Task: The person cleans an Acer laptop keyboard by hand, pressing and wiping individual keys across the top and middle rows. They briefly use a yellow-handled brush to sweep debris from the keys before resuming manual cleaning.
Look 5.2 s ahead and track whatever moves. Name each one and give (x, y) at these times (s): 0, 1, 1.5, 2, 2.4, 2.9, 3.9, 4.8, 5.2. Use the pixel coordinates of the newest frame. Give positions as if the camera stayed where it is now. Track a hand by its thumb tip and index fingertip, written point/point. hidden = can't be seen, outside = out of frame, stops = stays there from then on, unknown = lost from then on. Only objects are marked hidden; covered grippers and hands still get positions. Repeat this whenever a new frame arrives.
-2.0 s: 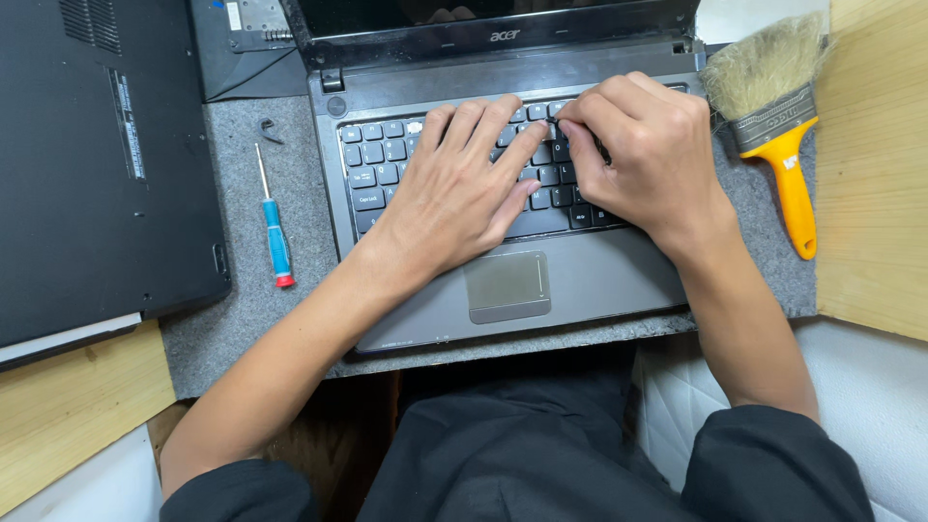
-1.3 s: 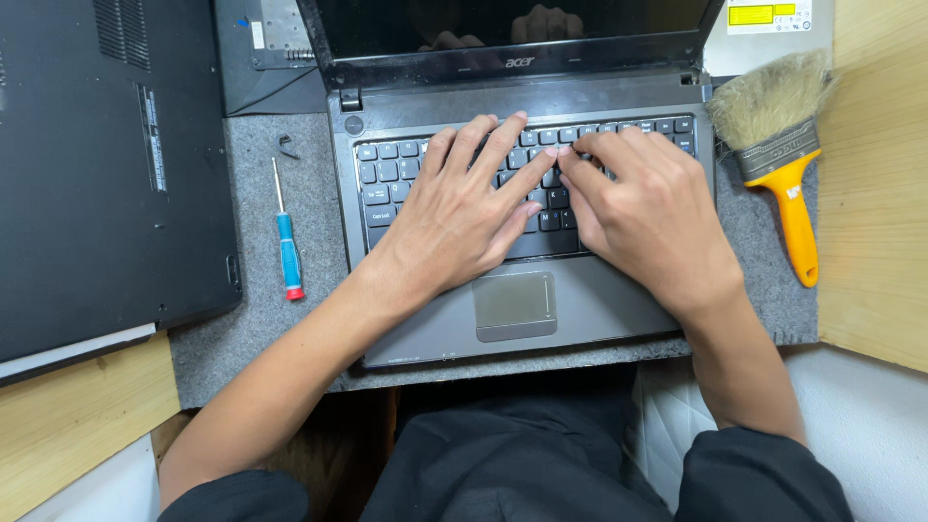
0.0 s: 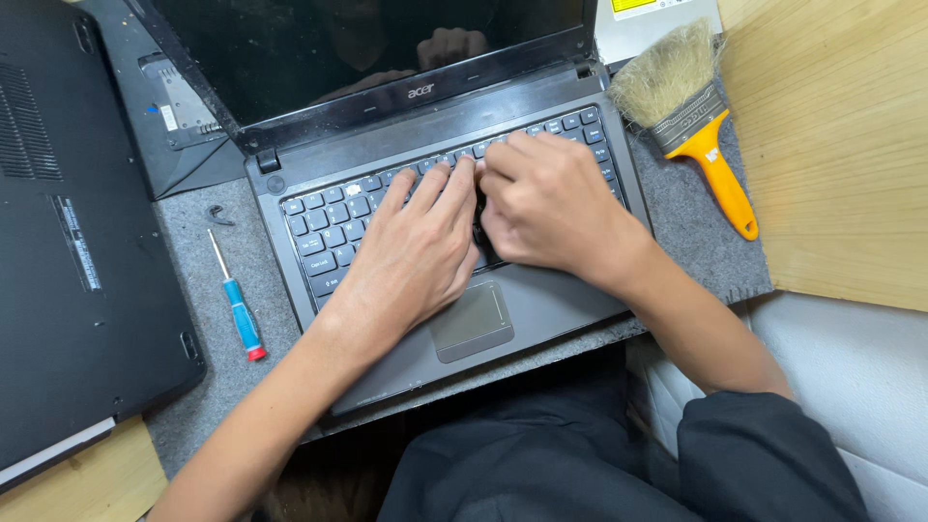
small dark cleaning pick: hidden (492, 164) (504, 149) (513, 155) (504, 167) (495, 166) (493, 168) (491, 173) (486, 165)
left hand: (470, 231)/(469, 175) (507, 212)/(481, 171) (506, 211)/(497, 162) (507, 206)/(494, 166) (492, 195)/(483, 160) (486, 193)/(483, 174) (485, 191)/(481, 171) (472, 190)/(474, 172) (476, 192)/(475, 169)
right hand: (490, 188)/(498, 193) (503, 156)/(500, 158) (524, 133)/(523, 143) (526, 132)/(525, 143) (522, 141)/(529, 162) (511, 159)/(510, 165) (509, 165)/(511, 173) (510, 165)/(511, 173) (501, 158)/(500, 163)

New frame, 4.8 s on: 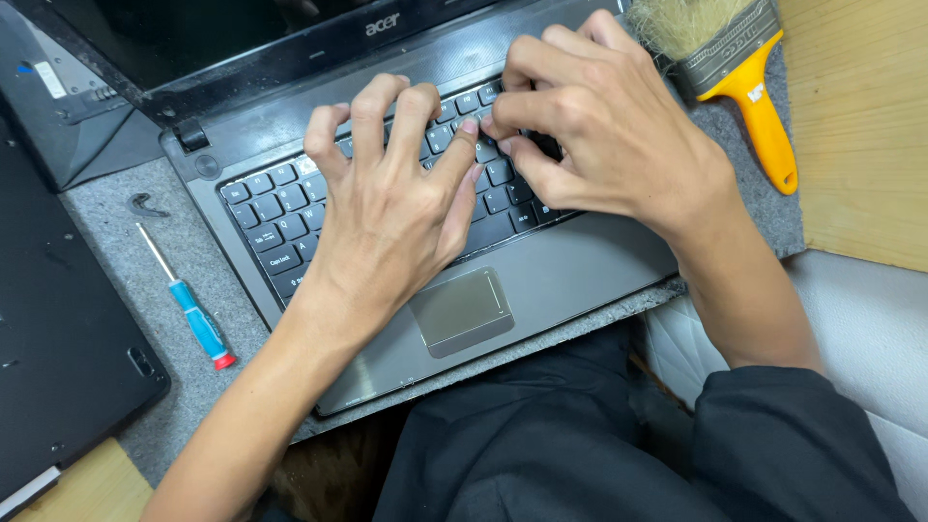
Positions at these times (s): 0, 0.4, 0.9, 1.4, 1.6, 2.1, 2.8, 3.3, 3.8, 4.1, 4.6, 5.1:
small dark cleaning pick: (484, 133) (478, 124) (463, 131) (459, 133) (461, 138) (460, 136) (458, 133) (460, 134) (461, 135) (461, 135) (453, 134) (473, 126)
left hand: (462, 158)/(463, 137) (467, 162)/(465, 133) (477, 158)/(444, 123) (480, 165)/(444, 133) (479, 163)/(448, 138) (464, 182)/(445, 152) (440, 153)/(443, 128) (434, 156)/(451, 134) (447, 162)/(442, 147) (442, 160)/(441, 142) (448, 160)/(434, 109) (443, 162)/(434, 116)
right hand: (509, 123)/(510, 133) (496, 114)/(496, 123) (470, 132)/(461, 114) (472, 116)/(470, 128) (475, 122)/(467, 134) (480, 140)/(484, 144) (462, 115)/(467, 118) (479, 122)/(481, 136) (474, 138)/(487, 151) (467, 137)/(474, 127) (474, 120)/(470, 134) (463, 140)/(479, 142)

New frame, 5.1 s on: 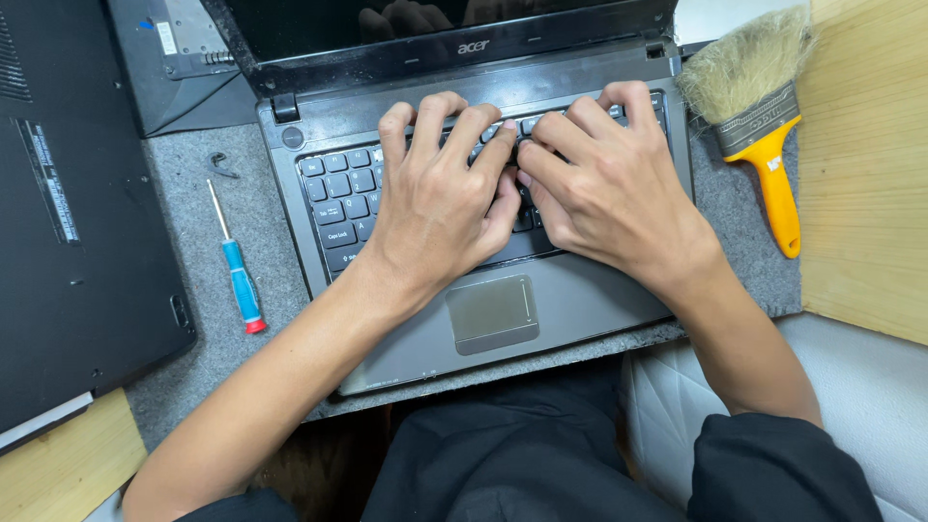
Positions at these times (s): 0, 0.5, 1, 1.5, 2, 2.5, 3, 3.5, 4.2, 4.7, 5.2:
small dark cleaning pick: (537, 145) (554, 142) (572, 139) (523, 146) (528, 153) (523, 148) hidden hidden (562, 139) (577, 132) (580, 143)
left hand: (505, 171)/(506, 129) (498, 166)/(511, 134) (505, 177)/(530, 140) (497, 159)/(519, 137) (495, 168)/(518, 151) (494, 163)/(516, 140) (493, 168)/(517, 146) (496, 169)/(511, 151) (523, 189)/(553, 145) (550, 191)/(558, 144) (558, 189)/(572, 129)
right hand: (526, 155)/(540, 159) (530, 151)/(538, 163) (580, 139)/(575, 131) (532, 134)/(538, 139) (543, 136)/(541, 148) (533, 137)/(531, 136) (544, 137)/(537, 146) (537, 148)/(544, 159) (577, 132)/(575, 130) (597, 119)/(592, 126) (596, 124)/(590, 136)

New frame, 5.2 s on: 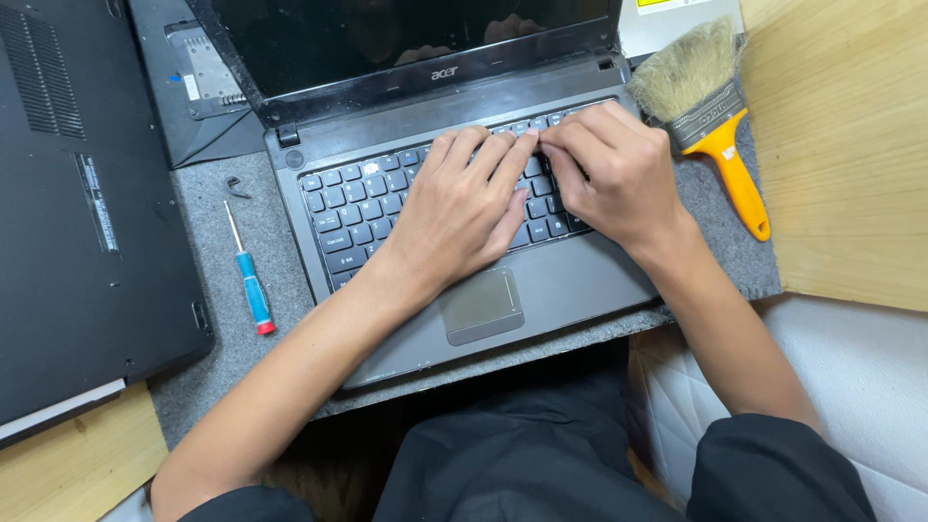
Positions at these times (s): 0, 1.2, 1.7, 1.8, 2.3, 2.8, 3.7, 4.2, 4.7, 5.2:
small dark cleaning pick: (539, 146) (558, 139) (551, 141) (552, 142) (555, 141) (549, 153) (580, 137) (579, 130) (584, 134) (613, 122)
left hand: (524, 188)/(530, 134) (523, 190)/(538, 141) (526, 189)/(538, 139) (527, 189)/(539, 138) (545, 196)/(543, 134) (542, 195)/(534, 138) (562, 223)/(563, 136) (581, 189)/(559, 123) (579, 185)/(568, 138) (590, 188)/(573, 130)
right hand: (551, 129)/(547, 140) (567, 139)/(562, 128) (573, 118)/(568, 137) (572, 119)/(572, 137) (563, 125)/(565, 134) (553, 144)/(563, 151) (596, 120)/(594, 134) (601, 123)/(593, 125) (591, 133)/(590, 140) (617, 130)/(618, 121)

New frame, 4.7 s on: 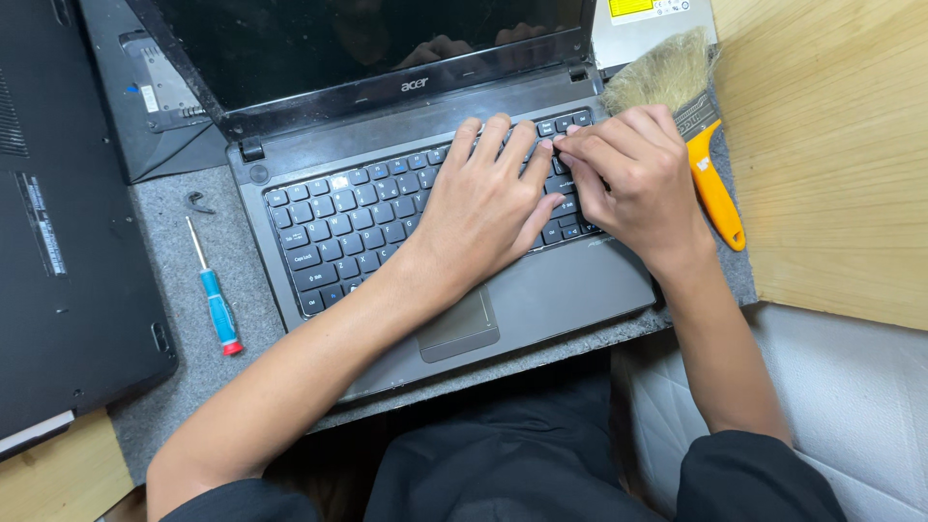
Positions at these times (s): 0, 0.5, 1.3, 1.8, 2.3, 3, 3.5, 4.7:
small dark cleaning pick: (557, 148) (586, 136) (584, 136) (584, 143) (587, 140) hidden hidden (580, 152)
left hand: (554, 199)/(542, 152) (565, 202)/(546, 144) (562, 199)/(571, 133) (565, 199)/(569, 131) (568, 198)/(582, 134) (569, 202)/(571, 133) (550, 198)/(558, 127) (565, 201)/(552, 129)
right hand: (564, 147)/(564, 154) (590, 144)/(591, 135) (590, 141)/(596, 141) (603, 128)/(597, 135) (601, 128)/(597, 136) (585, 137)/(596, 165) (573, 135)/(583, 150) (587, 157)/(583, 137)

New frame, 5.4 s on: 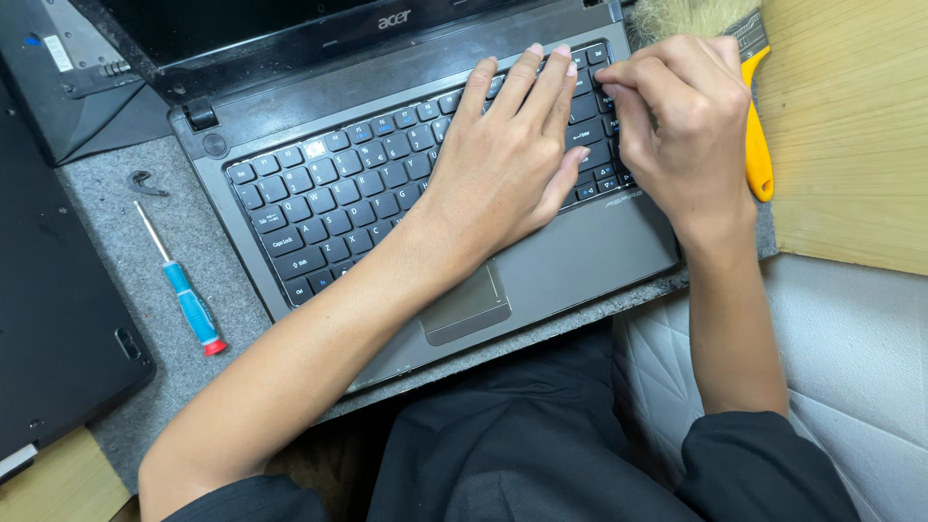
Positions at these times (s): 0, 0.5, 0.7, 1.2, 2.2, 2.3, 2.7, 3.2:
left hand: (584, 156)/(569, 66) (585, 156)/(569, 69) (582, 156)/(568, 67) (583, 152)/(569, 64) (583, 151)/(568, 63) (583, 151)/(568, 63) (585, 154)/(571, 66) (526, 282)/(518, 188)
right hand: (617, 68)/(606, 80) (600, 89)/(611, 99) (600, 91)/(605, 97) (609, 60)/(609, 71) (601, 57)/(622, 79) (595, 55)/(623, 82) (618, 57)/(611, 78) (620, 85)/(610, 84)

